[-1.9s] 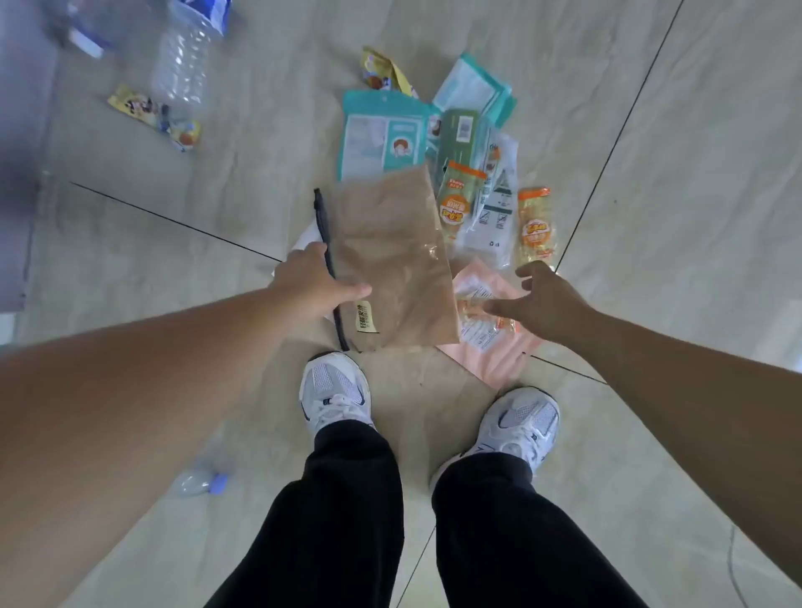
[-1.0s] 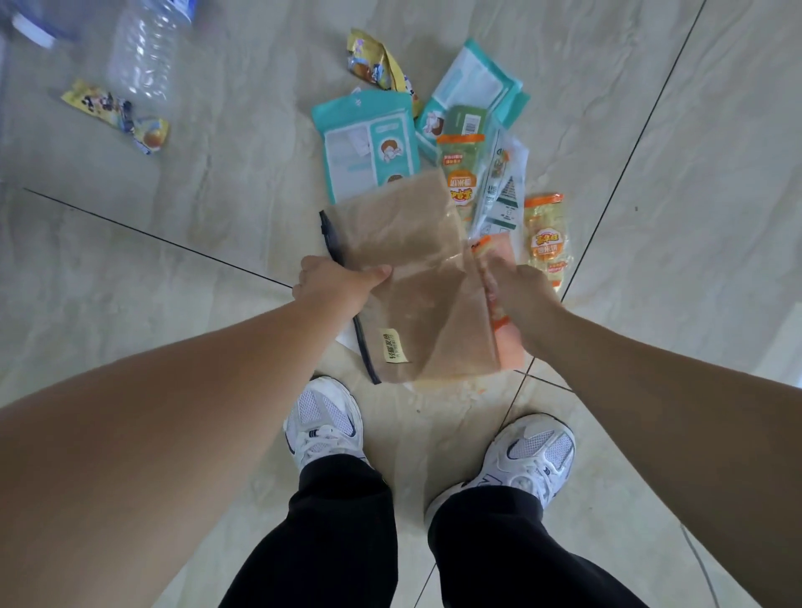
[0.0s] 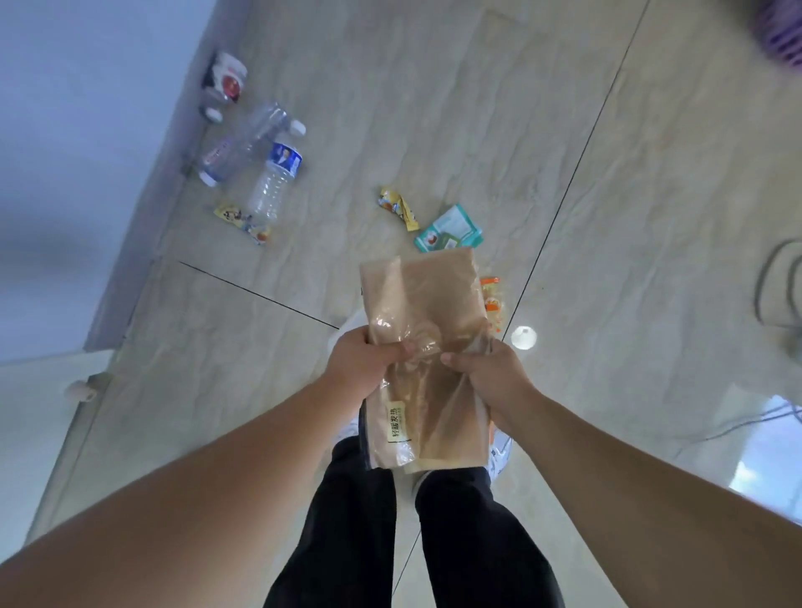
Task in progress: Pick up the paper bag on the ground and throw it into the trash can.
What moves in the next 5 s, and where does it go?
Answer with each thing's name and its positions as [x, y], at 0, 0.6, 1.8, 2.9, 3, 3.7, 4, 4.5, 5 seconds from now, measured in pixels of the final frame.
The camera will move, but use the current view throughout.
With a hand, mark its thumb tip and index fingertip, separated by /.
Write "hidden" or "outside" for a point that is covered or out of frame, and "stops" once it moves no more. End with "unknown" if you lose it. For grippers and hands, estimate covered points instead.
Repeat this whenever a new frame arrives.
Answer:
brown paper bag: [426, 360] hidden hidden hidden hidden outside outside outside outside

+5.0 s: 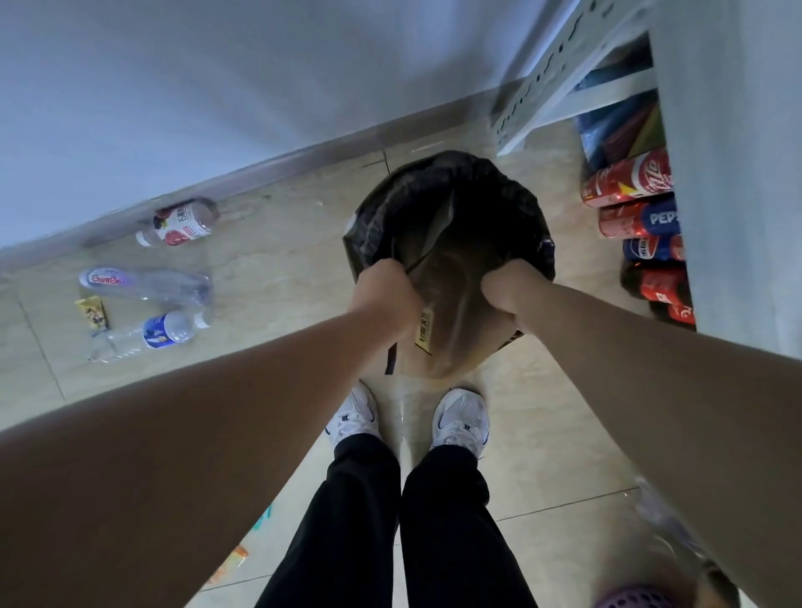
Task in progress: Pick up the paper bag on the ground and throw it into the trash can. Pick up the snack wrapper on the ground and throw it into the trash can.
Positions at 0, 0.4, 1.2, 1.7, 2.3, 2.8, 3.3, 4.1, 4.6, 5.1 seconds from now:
brown paper bag: [449, 301] [446, 292] [464, 276] stops
teal and white packet: [251, 500] [251, 500] [251, 500] [251, 500] [251, 500] [251, 500] [243, 496] [180, 524] [205, 507] [195, 496]
orange snack wrapper: [228, 564] [228, 564] [228, 564] [228, 564] [228, 564] [228, 564] [226, 561] [240, 556] [150, 569] [178, 516]
left hand: [391, 300]/[404, 299] [402, 314]/[381, 267] outside/[56, 543] outside outside outside [225, 584]/[203, 565] [227, 576]/[217, 565] [142, 585]/[153, 585] [174, 530]/[161, 532]
right hand: [487, 278]/[495, 276] [488, 292]/[504, 290] [154, 555]/[225, 431] outside/[81, 573] outside/[151, 568] [143, 604]/[171, 557] [233, 511]/[242, 483] [182, 535]/[175, 542] [199, 523]/[206, 511] [178, 501]/[162, 464]

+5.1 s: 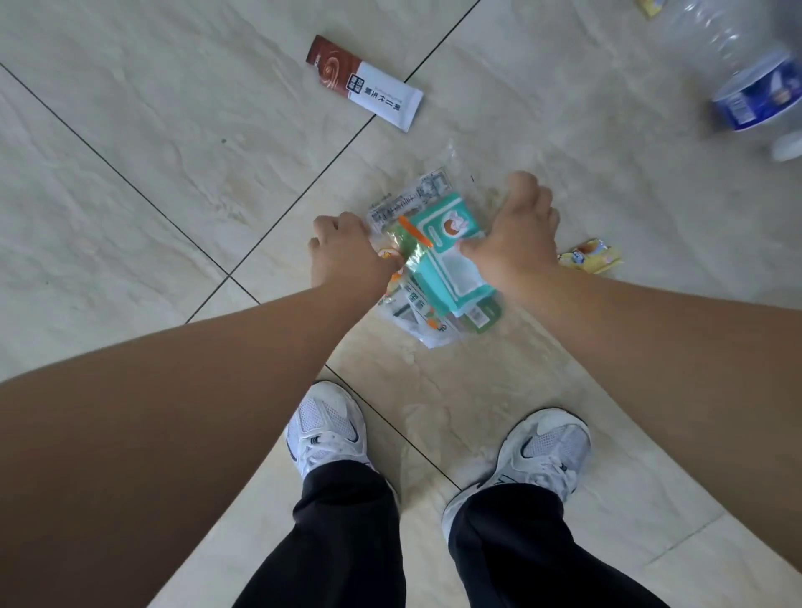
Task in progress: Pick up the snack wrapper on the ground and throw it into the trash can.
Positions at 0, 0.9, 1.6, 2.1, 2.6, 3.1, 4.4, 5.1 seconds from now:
teal and white packet: [449, 255] [507, 350] [579, 316] outside hidden outside outside outside
orange snack wrapper: [401, 244] [461, 302] [552, 289] outside hidden hidden outside outside
bunch of clear and green wrappers: [420, 266] [458, 323] [540, 322] [692, 467] outside outside outside outside
left hand: [401, 256]/[366, 232] [480, 307]/[478, 293] [556, 290]/[553, 295] outside unknown
right hand: [459, 241]/[507, 187] [499, 334]/[510, 321] [583, 287]/[599, 286] outside unknown

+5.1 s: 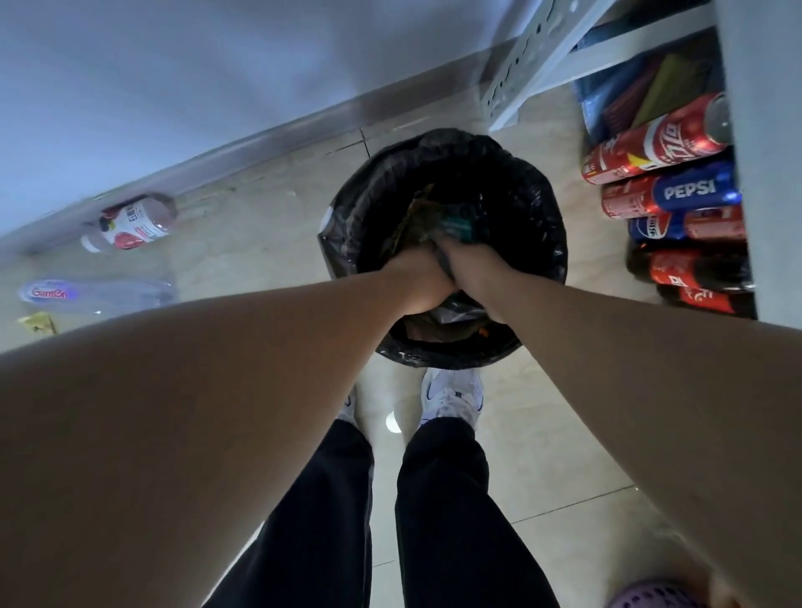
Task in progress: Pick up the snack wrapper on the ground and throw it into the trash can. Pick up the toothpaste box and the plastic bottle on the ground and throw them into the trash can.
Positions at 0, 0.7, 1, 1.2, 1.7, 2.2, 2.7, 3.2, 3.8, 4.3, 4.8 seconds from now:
brown and white toothpaste box: [55, 534] [55, 534] [55, 534] [55, 534] [55, 534] [55, 534] [55, 534] [69, 520] [22, 491] outside outside
clear bottle with dark blue label: [109, 350] [109, 350] [109, 350] [109, 350] [109, 350] [109, 350] [109, 350] [95, 363] [53, 378] outside outside
left hand: [447, 271]/[440, 259] [121, 450]/[124, 405] outside outside outside outside outside [67, 545]/[51, 530] [17, 474]/[31, 480] outside outside
right hand: [433, 230]/[435, 255] [246, 360]/[360, 266] outside/[98, 481] outside outside outside outside [97, 386]/[86, 347] [68, 397]/[42, 363] outside outside

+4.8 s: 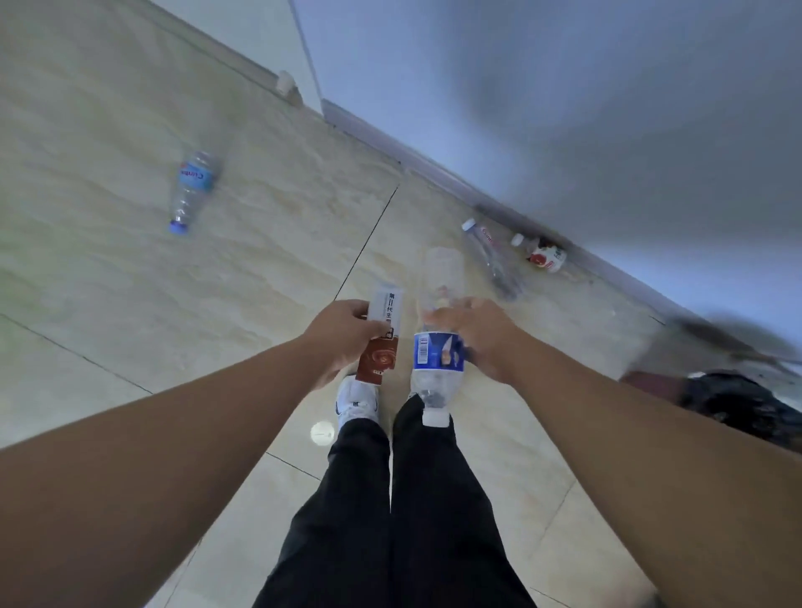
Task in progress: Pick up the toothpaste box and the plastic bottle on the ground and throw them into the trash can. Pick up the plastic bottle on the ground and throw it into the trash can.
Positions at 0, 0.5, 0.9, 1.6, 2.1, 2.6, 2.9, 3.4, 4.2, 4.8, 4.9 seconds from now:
brown and white toothpaste box: [381, 332] [555, 423] [725, 505] [770, 472] hidden hidden hidden hidden hidden hidden hidden
clear bottle with dark blue label: [440, 336] [601, 440] [718, 519] [719, 476] [705, 426] stops
clear bottle with light blue label: [193, 188] [193, 188] [193, 188] [193, 188] [193, 188] [193, 188] [193, 188] [193, 188] [193, 188] [208, 196] [219, 203]
left hand: [384, 330]/[387, 318] [561, 420]/[561, 395] [729, 503]/[713, 477] [771, 465]/[755, 457] [781, 462]/[757, 452] [715, 468]/[666, 424] [589, 479]/[542, 441] [350, 471]/[319, 442] [183, 208]/[153, 197] [219, 214]/[183, 196] [228, 222]/[196, 210]
right hand: [422, 317]/[430, 312] [636, 439]/[630, 426] outside/[776, 533] [797, 487]/[767, 493] [801, 481]/[785, 475] [773, 461]/[762, 425] [680, 449]/[673, 401] [493, 375]/[516, 329] [330, 217]/[359, 200] [310, 225]/[351, 207] [312, 226]/[353, 207]

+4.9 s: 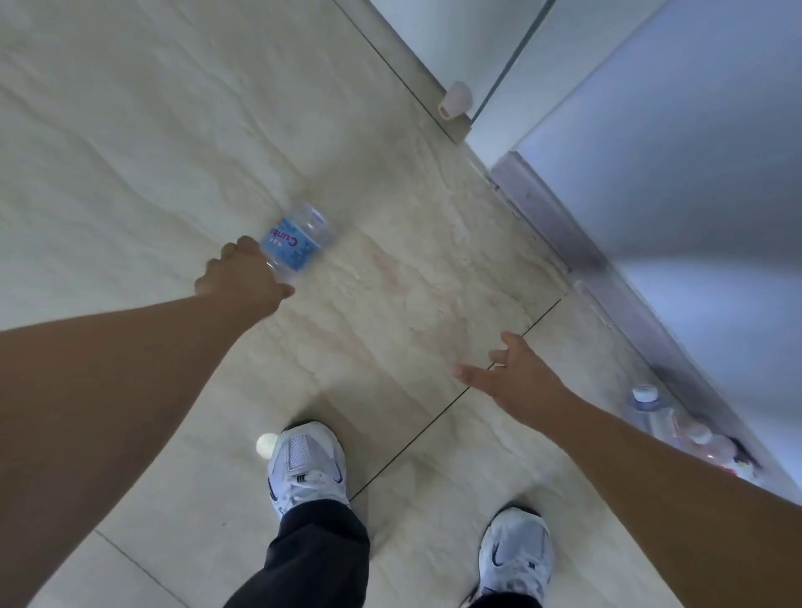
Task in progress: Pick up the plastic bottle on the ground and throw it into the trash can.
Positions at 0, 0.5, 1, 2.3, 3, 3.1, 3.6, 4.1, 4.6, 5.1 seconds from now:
clear bottle with light blue label: [286, 251] [406, 389] [638, 587] [656, 469] [716, 559] outside outside outside outside outside
clear Ganten bottle: [654, 416] [654, 416] [654, 416] [637, 431] [690, 522] [735, 554] outside outside outside outside
small bottle with red and white label: [719, 451] [719, 451] [719, 451] [676, 450] [733, 545] [773, 583] outside outside outside outside
left hand: [294, 290]/[247, 253] [452, 433]/[372, 387] outside/[594, 566] [697, 493]/[652, 474] [783, 605]/[708, 559] outside outside outside outside outside
right hand: [450, 366]/[502, 331] [582, 482]/[594, 384] outside [697, 479]/[673, 452] [781, 607]/[738, 549] outside/[769, 585] outside outside outside outside

